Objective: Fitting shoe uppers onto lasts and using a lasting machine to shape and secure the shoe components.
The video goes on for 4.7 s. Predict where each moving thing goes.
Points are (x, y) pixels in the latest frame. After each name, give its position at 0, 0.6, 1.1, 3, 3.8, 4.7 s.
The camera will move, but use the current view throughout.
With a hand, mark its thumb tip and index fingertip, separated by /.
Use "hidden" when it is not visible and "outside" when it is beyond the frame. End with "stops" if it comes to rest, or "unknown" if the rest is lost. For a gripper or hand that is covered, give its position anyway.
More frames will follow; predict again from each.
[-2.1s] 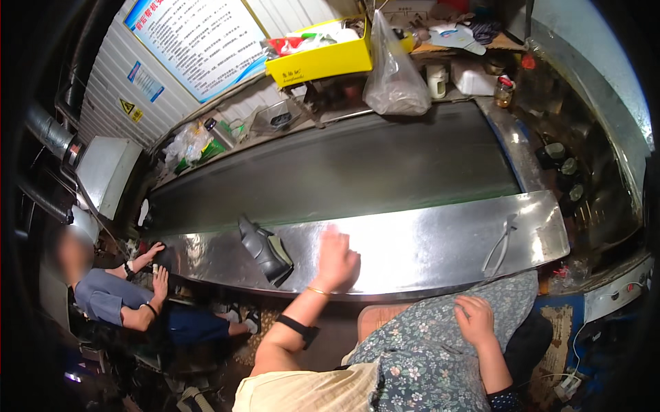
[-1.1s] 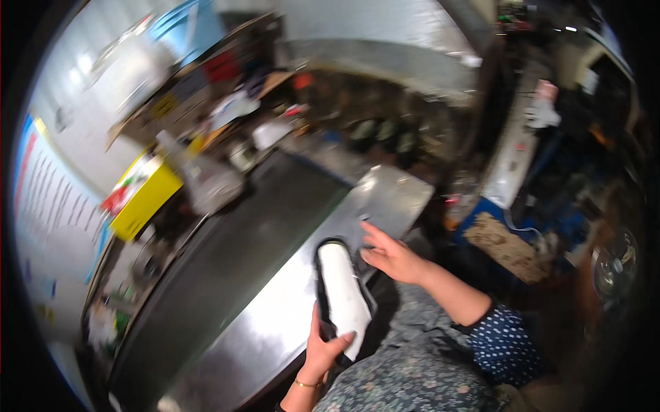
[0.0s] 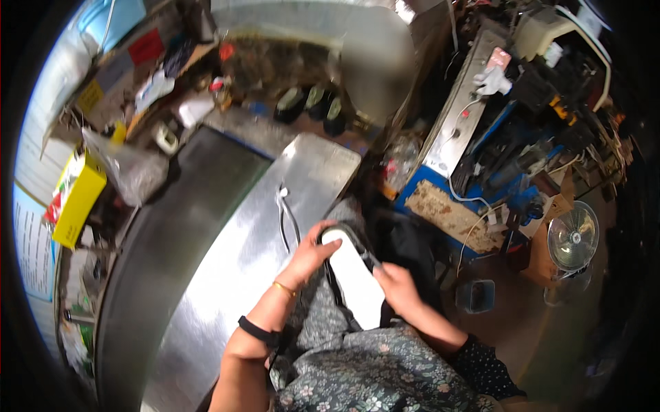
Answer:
black leather shoe on a last: (353, 278) (343, 294) (339, 292) (487, 185) (561, 150) (562, 125)
left hand: (342, 245)/(336, 225) (333, 261)/(325, 245) (328, 255)/(323, 235) (347, 303)/(348, 289) (352, 294)/(351, 286) (355, 293)/(352, 286)
right hand: (373, 274)/(367, 273) (342, 274)/(352, 269) (349, 293)/(355, 268) (500, 243)/(507, 202) (543, 173)/(559, 154) (547, 141)/(560, 125)

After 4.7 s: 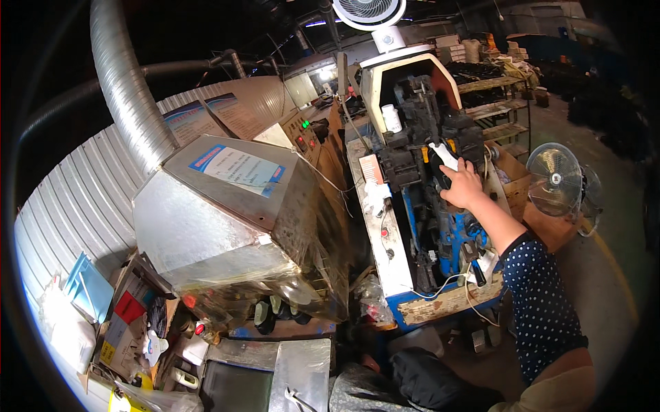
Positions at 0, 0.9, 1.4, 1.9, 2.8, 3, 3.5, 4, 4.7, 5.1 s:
black leather shoe on a last: (444, 165) (445, 163) (445, 159) (445, 158) (455, 181) (429, 241) outside (259, 354) (227, 330) (227, 330)
right hand: (445, 194)/(443, 167) (444, 188)/(448, 159) (443, 177)/(449, 153) (443, 176)/(448, 151) (462, 216)/(464, 180) (452, 290)/(453, 244) outside (261, 347)/(264, 343) outside outside

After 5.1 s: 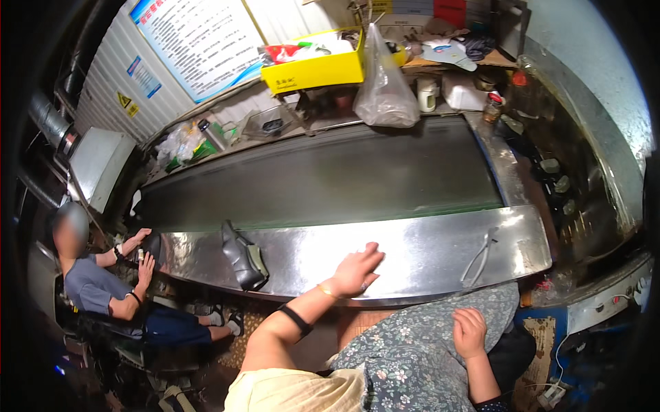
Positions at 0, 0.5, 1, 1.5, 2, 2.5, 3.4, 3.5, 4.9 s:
black leather shoe on a last: (244, 256) (277, 251) (374, 272) (471, 352) (478, 347) (483, 338) (487, 324) (519, 326) hidden
left hand: (370, 272)/(372, 252) (279, 270)/(260, 244) (369, 292)/(370, 274) (485, 333)/(495, 308) (488, 326)/(495, 304) (495, 305)/(500, 295) (478, 281)/(489, 298) (495, 298)/(506, 301) (457, 346)/(471, 334)
right hand: (457, 323)/(455, 319) (452, 316)/(451, 311) (454, 305)/(463, 284) (497, 345)/(480, 340) (488, 332)/(483, 334) (484, 343)/(484, 331) (506, 327)/(497, 311) (520, 349)/(520, 322) unknown

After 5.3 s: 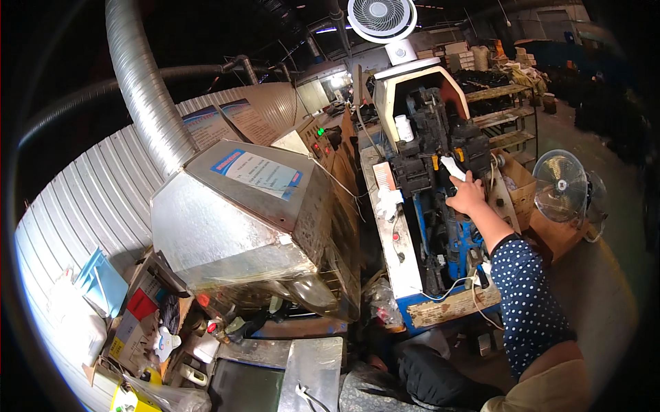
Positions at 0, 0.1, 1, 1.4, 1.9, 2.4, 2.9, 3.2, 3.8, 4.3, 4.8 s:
black leather shoe on a last: (452, 175) (452, 174) (453, 170) (453, 168) (454, 167) (453, 165) (463, 186) (447, 233) (371, 299) (323, 331) (309, 319)
left hand: outside outside outside outside outside outside outside outside/(386, 411) outside outside outside
right hand: (451, 203)/(453, 176) (450, 201)/(453, 175) (449, 196)/(452, 171) (451, 187)/(452, 163) (451, 183)/(458, 159) (453, 182)/(459, 160) (466, 212)/(473, 177) (462, 276)/(465, 232) outside (318, 340)/(321, 323) (250, 353)/(239, 346)

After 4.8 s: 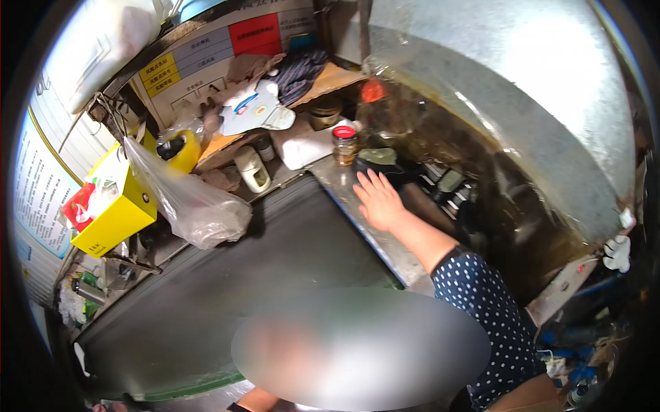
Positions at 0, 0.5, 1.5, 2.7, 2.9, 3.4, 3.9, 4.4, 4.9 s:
black leather shoe on a last: (384, 163) (422, 162) hidden hidden hidden hidden hidden hidden hidden
black leather shoe on a last: hidden (159, 386) (158, 379) hidden hidden outside outside outside outside
left hand: (313, 350)/(295, 328) (313, 350)/(296, 330) (181, 353)/(160, 339) outside outside outside/(448, 385) outside/(450, 392) (443, 400)/(444, 376) (434, 404)/(429, 383)
right hand: (366, 209)/(360, 187) (392, 197)/(399, 189) outside (471, 411)/(462, 396) outside/(475, 400) outside/(462, 385) (451, 411)/(461, 391) outside outside/(439, 410)

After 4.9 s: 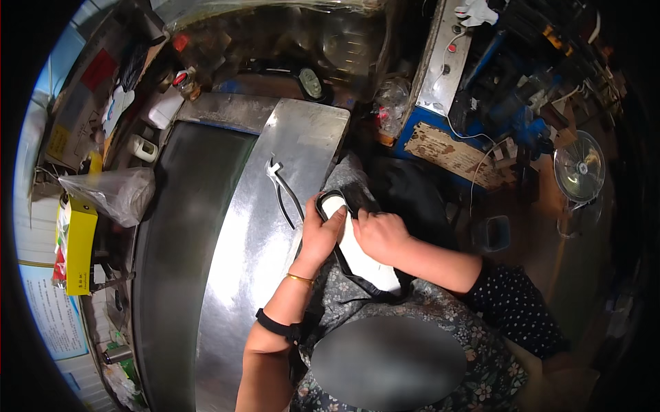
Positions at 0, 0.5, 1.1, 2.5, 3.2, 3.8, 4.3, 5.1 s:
black leather shoe on a last: (358, 245) (340, 244) (344, 244) (425, 156) (561, 79) (557, 58) (560, 52) (560, 52)
left hand: (345, 212)/(329, 196) (320, 211)/(316, 224) (343, 277)/(323, 261) (369, 257)/(366, 232) (362, 260)/(361, 249) (364, 255)/(362, 245) stops
right hand: (356, 229)/(367, 221) (345, 245)/(362, 218) (353, 244)/(360, 219) (457, 205)/(449, 154) (550, 100)/(559, 79) (547, 71)/(555, 58) (552, 63)/(557, 51) (553, 63)/(560, 51)

